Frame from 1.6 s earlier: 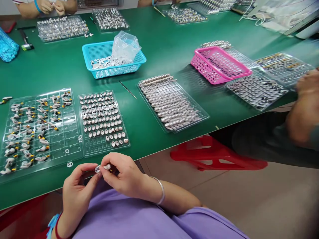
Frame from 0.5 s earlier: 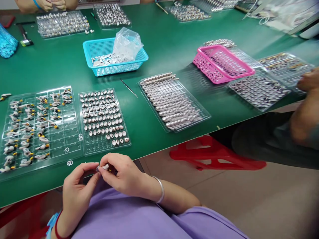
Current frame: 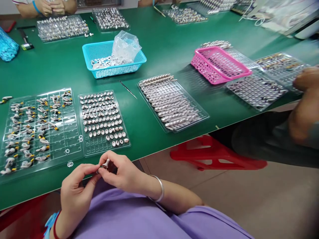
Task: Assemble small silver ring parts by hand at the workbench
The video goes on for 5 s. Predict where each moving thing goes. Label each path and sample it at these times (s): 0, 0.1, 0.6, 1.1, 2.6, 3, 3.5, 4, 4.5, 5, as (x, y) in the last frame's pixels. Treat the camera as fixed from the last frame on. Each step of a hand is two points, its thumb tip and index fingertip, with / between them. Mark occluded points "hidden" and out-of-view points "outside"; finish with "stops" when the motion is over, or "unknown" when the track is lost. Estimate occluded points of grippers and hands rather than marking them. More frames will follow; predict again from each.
white earbud body with orange flex cable: (106, 165) (106, 162) (110, 163) (97, 166) (100, 174) (99, 174) (101, 165) (102, 167) (103, 170) (103, 170)
small oval white earbud cap: (98, 171) (99, 170) (99, 170) (101, 170) (108, 170) (105, 173) (106, 169) (106, 164) (106, 170) (106, 172)
left hand: (98, 174)/(100, 171) (100, 172)/(101, 170) (99, 172)/(104, 166) (93, 169)/(96, 159) (98, 173)/(94, 174) (97, 170)/(95, 171) (96, 173)/(101, 169) (94, 173)/(98, 172) stops
right hand: (99, 172)/(101, 168) (100, 170)/(102, 167) (100, 170)/(99, 169) (106, 173)/(98, 166) (103, 180)/(104, 170) (100, 182)/(104, 167) (101, 173)/(101, 163) (101, 178)/(101, 166) (99, 176)/(104, 169) (98, 179)/(104, 168)

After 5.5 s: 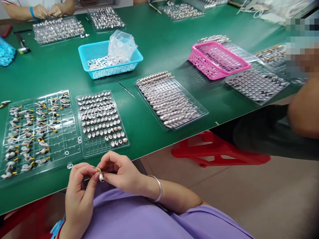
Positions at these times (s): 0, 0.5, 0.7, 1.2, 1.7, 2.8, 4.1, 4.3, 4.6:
left hand: (95, 174)/(96, 173) (100, 178)/(101, 169) (99, 176)/(101, 168) (101, 175)/(102, 168) (99, 176)/(100, 169) (104, 177)/(103, 186) (101, 179)/(101, 197) stops
right hand: (99, 178)/(101, 170) (104, 171)/(102, 174) (106, 169)/(103, 169) (104, 182)/(104, 171) (104, 177)/(99, 173) (106, 177)/(103, 178) (106, 182)/(102, 178) stops

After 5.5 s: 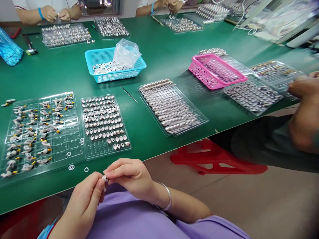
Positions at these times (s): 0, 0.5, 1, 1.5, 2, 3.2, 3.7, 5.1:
white earbud body with orange flex cable: (105, 180) (104, 181) (105, 182) (106, 187) (112, 200) (108, 185) (107, 186) (106, 188)
left hand: (104, 181)/(102, 199) (103, 182)/(104, 200) (104, 185)/(106, 199) (107, 186)/(107, 206) (115, 196)/(115, 215) (110, 180)/(110, 198) (108, 184)/(108, 202) (105, 186)/(108, 204)
right hand: (109, 181)/(105, 180) (109, 182)/(104, 184) (110, 181)/(107, 186) (111, 181)/(109, 191) (114, 199)/(116, 197) (111, 181)/(104, 183) (114, 180)/(105, 185) (114, 179)/(104, 185)

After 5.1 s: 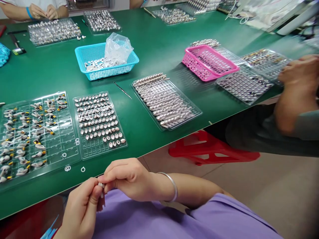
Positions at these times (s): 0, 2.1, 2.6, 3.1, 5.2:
white earbud body with orange flex cable: (101, 188) (148, 76) (161, 68) (162, 72) hidden
right hand: (108, 179)/(98, 186) (149, 83)/(145, 81) (159, 70)/(160, 66) (155, 71)/(156, 67) (89, 181)/(97, 166)

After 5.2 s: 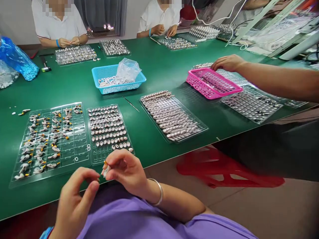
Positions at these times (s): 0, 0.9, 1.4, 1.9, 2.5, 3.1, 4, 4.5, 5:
white earbud body with orange flex cable: (106, 169) (104, 173) (104, 176) (105, 176) (109, 178) (131, 155) (123, 166) (119, 170) (118, 172)
small oval white earbud cap: (115, 145) (115, 145) (115, 145) (115, 145) (115, 145) (115, 145) (108, 169) (109, 174) (109, 174)
left hand: (96, 185)/(93, 182) (100, 179)/(101, 180) (102, 180)/(103, 179) (101, 177)/(104, 177) (106, 177)/(106, 184) (109, 155)/(110, 153) (109, 173)/(107, 167) (108, 178)/(110, 172) (106, 178)/(110, 175)
right hand: (106, 177)/(112, 166) (107, 180)/(105, 175) (108, 176)/(107, 181) (108, 173)/(111, 178) (113, 176)/(112, 180) (127, 155)/(128, 156) (117, 171)/(119, 170) (113, 175)/(117, 176) (112, 175)/(114, 173)

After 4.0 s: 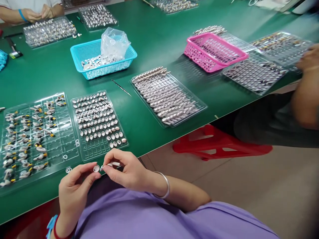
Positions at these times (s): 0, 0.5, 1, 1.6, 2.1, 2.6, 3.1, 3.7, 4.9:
white earbud body with orange flex cable: (111, 165) (108, 169) (106, 170) (106, 166) (97, 174) (96, 169) (100, 174) (101, 176) (100, 179)
small oval white earbud cap: (96, 169) (97, 173) (97, 174) (97, 175) (100, 177) (99, 175) (98, 182) (99, 180) hidden
left hand: (98, 172)/(96, 166) (97, 176)/(98, 171) (95, 178)/(98, 175) (97, 178)/(91, 172) (97, 175)/(93, 173) (95, 172)/(95, 172) (97, 176)/(94, 182) (101, 177)/(100, 175) (101, 181)/(100, 175)
right hand: (104, 171)/(107, 170) (101, 175)/(104, 175) (100, 175)/(102, 173) (100, 176)/(99, 175) (101, 190)/(99, 175) (101, 185)/(100, 171) (101, 187)/(102, 173) (99, 182)/(99, 179) (98, 180)/(100, 178)

